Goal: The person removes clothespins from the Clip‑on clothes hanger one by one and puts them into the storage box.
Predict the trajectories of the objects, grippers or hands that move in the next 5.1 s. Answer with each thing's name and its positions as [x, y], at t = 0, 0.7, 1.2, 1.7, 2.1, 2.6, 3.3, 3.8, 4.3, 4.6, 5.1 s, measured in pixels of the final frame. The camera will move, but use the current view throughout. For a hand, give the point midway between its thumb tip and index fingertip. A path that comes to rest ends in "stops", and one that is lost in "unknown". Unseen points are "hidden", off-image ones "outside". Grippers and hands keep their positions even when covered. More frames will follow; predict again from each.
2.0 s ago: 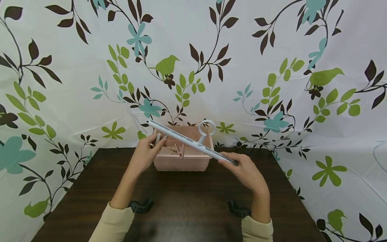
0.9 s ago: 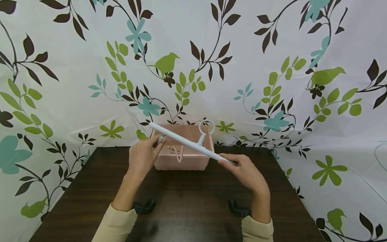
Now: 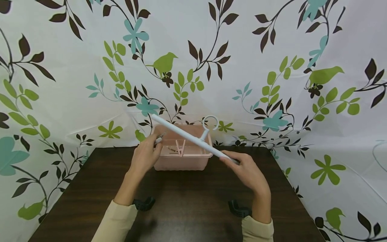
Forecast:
grayish clothespin: [159, 140] [163, 143] [164, 145] [165, 141] [172, 152] [172, 152] hidden hidden hidden hidden hidden
left hand: [159, 141] [164, 143] [166, 147] [166, 140] [165, 138] [165, 138] [166, 136] [170, 137] [175, 148] stops

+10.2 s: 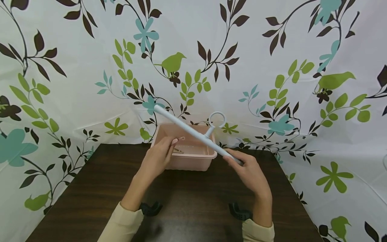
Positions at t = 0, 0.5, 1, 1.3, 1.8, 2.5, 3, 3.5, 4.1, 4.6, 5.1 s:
light blue clip-on hanger: [203, 138] [202, 138] [201, 138] [202, 138] [200, 139] [200, 141] [199, 141] [194, 144] [190, 148] [187, 150] [184, 153]
pink clothespin: [179, 139] [176, 135] [176, 137] [177, 137] [177, 137] [181, 151] stops
left hand: [174, 144] [174, 138] [175, 138] [175, 139] [174, 139] [172, 138] [157, 131] [138, 129] [154, 135] [151, 141] [149, 143]
right hand: [224, 156] [224, 155] [222, 156] [223, 156] [222, 157] [221, 157] [220, 157] [216, 159] [211, 161] [209, 162] [205, 165]

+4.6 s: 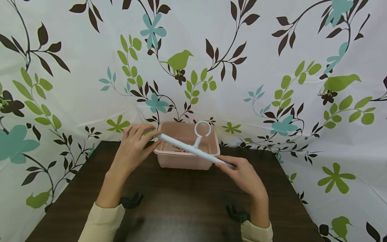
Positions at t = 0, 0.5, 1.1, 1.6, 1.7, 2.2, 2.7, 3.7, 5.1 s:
light blue clip-on hanger: [193, 150] [190, 153] [185, 155] [186, 157] [186, 159] [185, 171] [183, 180] [182, 183] [183, 183]
left hand: [156, 140] [154, 142] [148, 145] [148, 151] [148, 154] [148, 168] [147, 179] [148, 185] [152, 186]
right hand: [214, 162] [211, 165] [208, 167] [210, 169] [210, 170] [209, 181] [207, 189] stops

